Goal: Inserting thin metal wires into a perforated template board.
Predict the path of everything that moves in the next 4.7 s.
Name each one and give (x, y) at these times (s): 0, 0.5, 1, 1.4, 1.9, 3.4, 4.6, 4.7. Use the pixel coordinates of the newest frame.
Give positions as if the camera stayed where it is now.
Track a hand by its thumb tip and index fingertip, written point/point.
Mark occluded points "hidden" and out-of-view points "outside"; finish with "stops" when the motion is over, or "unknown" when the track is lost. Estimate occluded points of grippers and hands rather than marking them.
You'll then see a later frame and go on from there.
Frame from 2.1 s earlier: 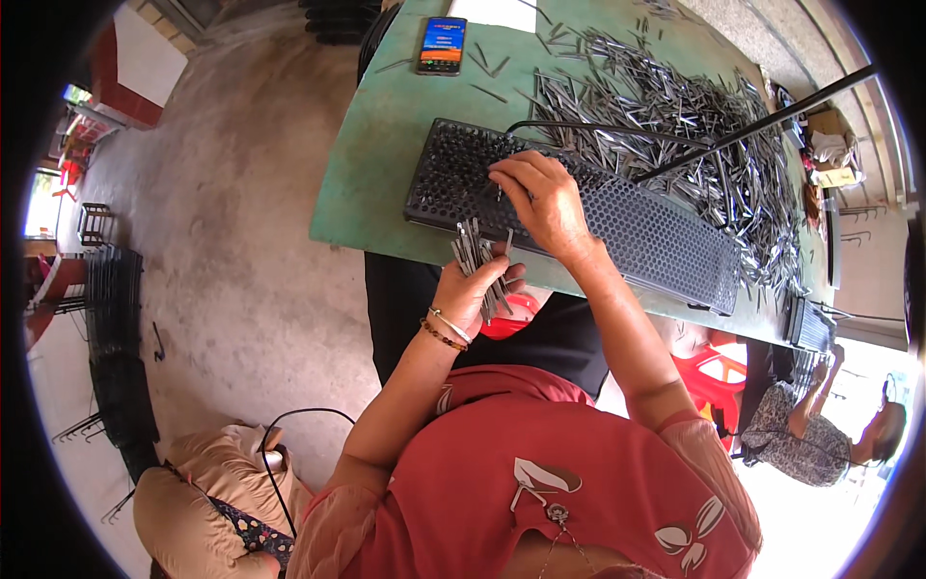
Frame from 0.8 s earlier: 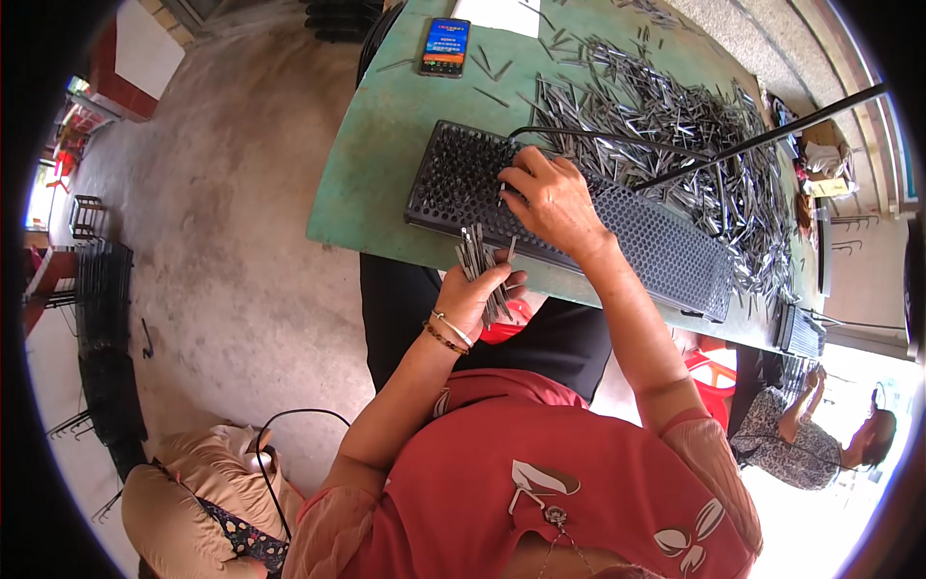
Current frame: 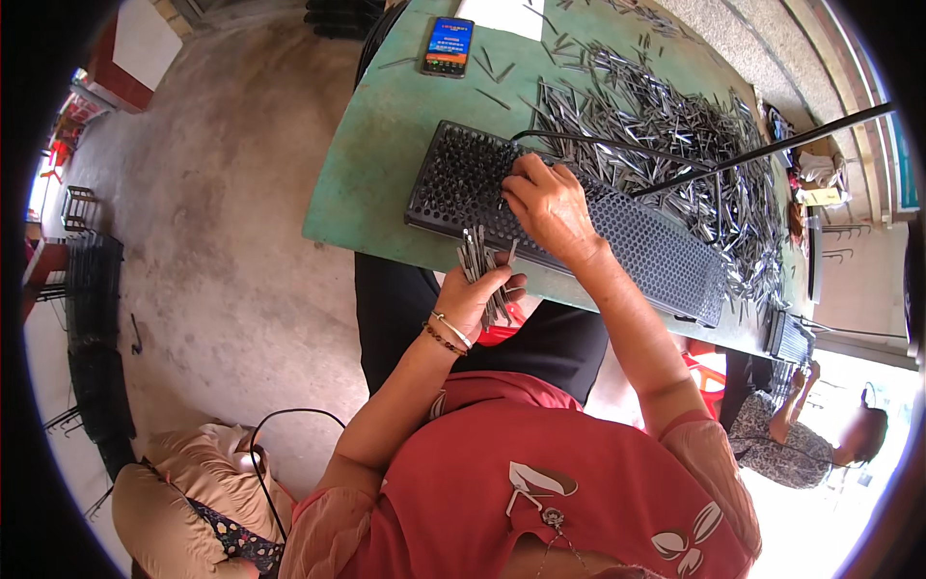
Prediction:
right hand: (510, 196)/(517, 193) (517, 183)/(519, 175) (516, 196)/(518, 188) (508, 227)/(510, 218) (518, 215)/(518, 212) (517, 194)/(517, 182) (502, 248)/(503, 246) (502, 247)/(502, 246)

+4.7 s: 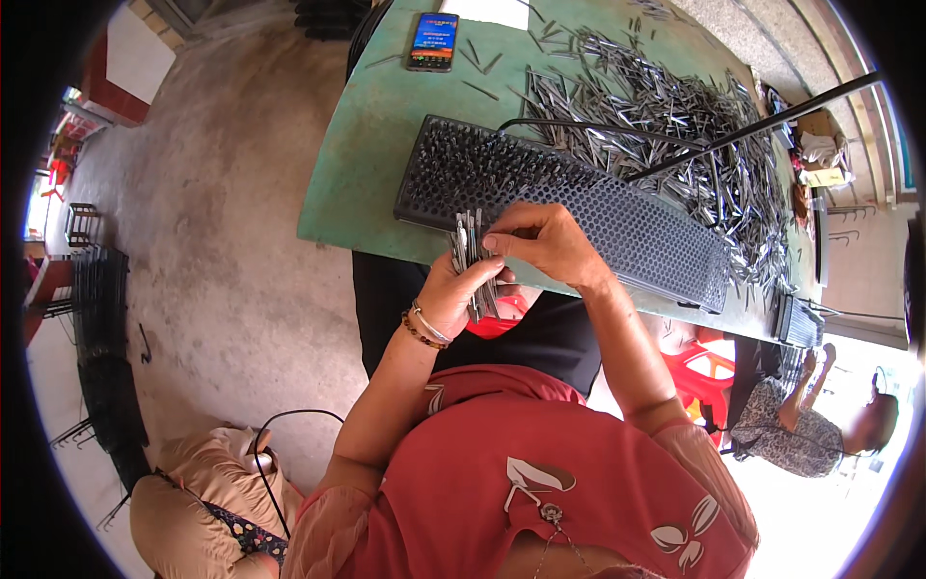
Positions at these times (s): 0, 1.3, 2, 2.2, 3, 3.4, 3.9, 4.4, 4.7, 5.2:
thin metal wire: hidden hidden hidden hidden hidden (491, 232) (477, 184) hidden hidden hidden
right hand: (492, 238)/(493, 237) (491, 189)/(494, 173) (498, 193)/(496, 180) (495, 193)/(495, 180) (482, 226)/(488, 222) (491, 205)/(496, 204) (480, 166)/(484, 158) (476, 200)/(479, 191) (491, 194)/(494, 192) (473, 190)/(476, 177)

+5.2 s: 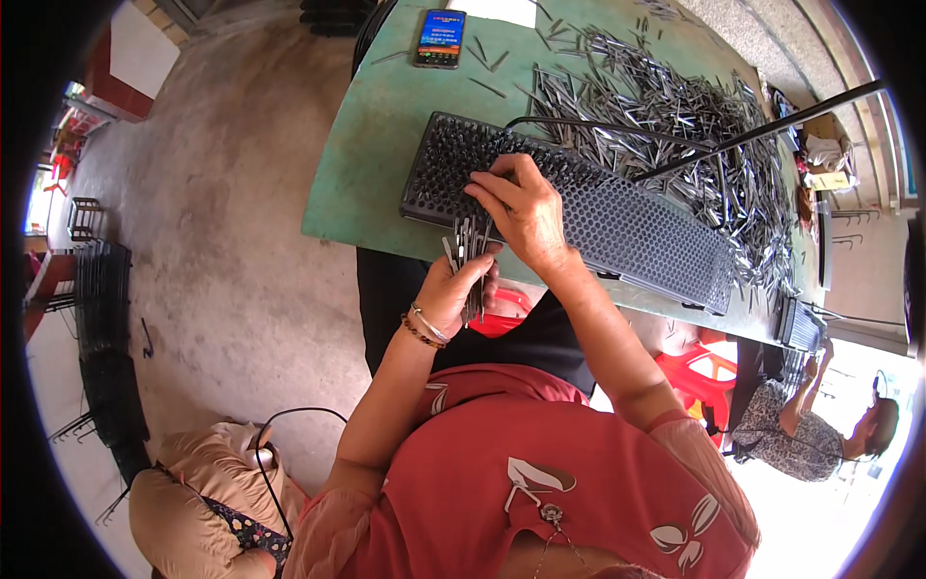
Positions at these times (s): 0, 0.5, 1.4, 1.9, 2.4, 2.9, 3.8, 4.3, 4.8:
bundle of thin metal wires: (469, 262) (469, 262) (504, 259) (502, 266) (494, 261) (499, 261) (484, 257) (486, 263) (481, 267)
left hand: (488, 257)/(499, 248) (490, 257)/(501, 249) (529, 255)/(540, 252) (519, 257)/(528, 262) (517, 254)/(527, 255) (516, 251)/(526, 255) (504, 248)/(513, 251) (505, 255)/(511, 251) (499, 259)/(506, 258)
right hand: (480, 189)/(483, 175) (477, 196)/(483, 187) (549, 172)/(552, 163) (515, 176)/(523, 160) (528, 188)/(534, 175) (544, 173)/(545, 172) (517, 190)/(520, 175) (521, 190)/(521, 174) (553, 157)/(553, 148)

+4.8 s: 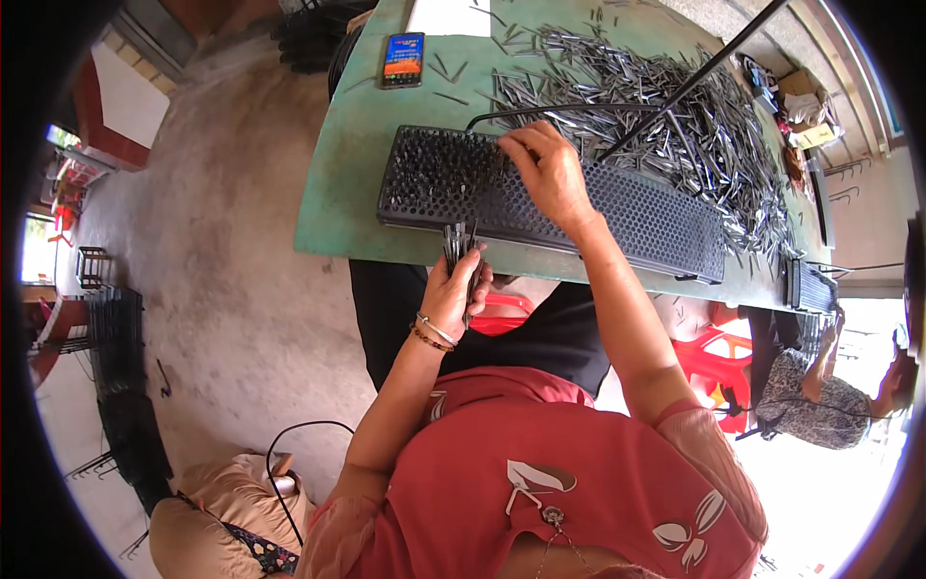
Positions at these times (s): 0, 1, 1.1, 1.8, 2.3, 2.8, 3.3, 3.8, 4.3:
left hand: (475, 251)/(483, 251) (485, 255)/(492, 256) (490, 262)/(495, 262) (488, 265)/(496, 262) (498, 268)/(497, 260) (493, 260)/(497, 256) (490, 256)/(496, 252) (490, 254)/(493, 248) (487, 262)/(488, 254)
right hand: (509, 147)/(510, 139) (501, 215)/(501, 210) (498, 231)/(496, 230) (522, 191)/(519, 182) (504, 181)/(502, 168) (496, 187)/(499, 176) (496, 191)/(498, 179) (505, 188)/(505, 177) (505, 185)/(502, 173)

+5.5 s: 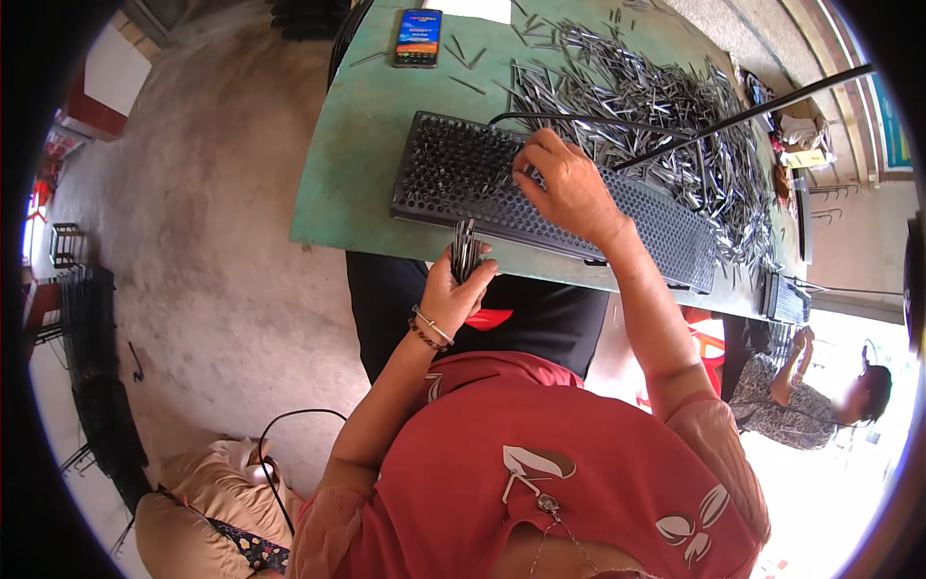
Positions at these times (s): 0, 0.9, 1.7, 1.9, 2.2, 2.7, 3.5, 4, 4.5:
left hand: (493, 265)/(489, 254) (501, 262)/(495, 253) (476, 249)/(486, 247) (479, 252)/(486, 248) (483, 254)/(489, 248) (485, 250)/(491, 254) (480, 249)/(490, 250) (479, 249)/(485, 258) (460, 243)/(476, 244)
right hand: (524, 179)/(527, 168) (519, 193)/(514, 184) (513, 184)/(510, 182) (503, 176)/(501, 166) (484, 198)/(483, 185) (502, 211)/(499, 211) (496, 196)/(499, 180) (485, 211)/(482, 209) (485, 196)/(480, 197)

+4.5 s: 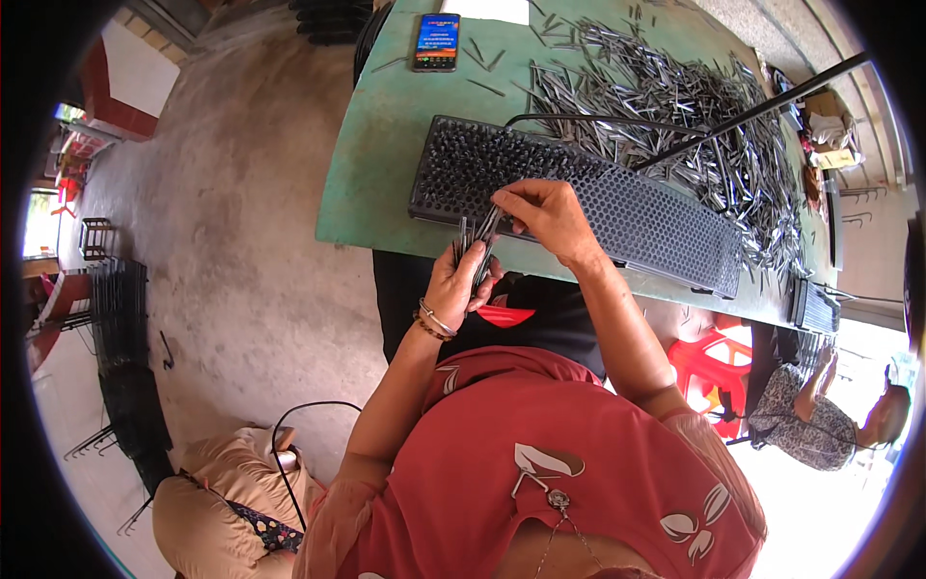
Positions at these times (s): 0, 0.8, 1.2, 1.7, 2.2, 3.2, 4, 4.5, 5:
thin metal wire: hidden hidden (473, 233) (496, 188) (488, 200) (476, 208) hidden hidden hidden
left hand: (477, 244)/(494, 244) (469, 251)/(487, 251) (469, 248)/(487, 247) (477, 251)/(496, 249) (463, 244)/(480, 242) (482, 244)/(487, 261) (482, 252)/(482, 268) (494, 268)/(489, 279) (484, 255)/(496, 251)
right hand: (500, 198)/(497, 199) (472, 198)/(474, 187) (483, 212)/(489, 201) (503, 181)/(502, 170) (501, 184)/(496, 174) (481, 190)/(487, 175) (503, 250)/(477, 232) (507, 265)/(488, 246) (505, 196)/(507, 184)

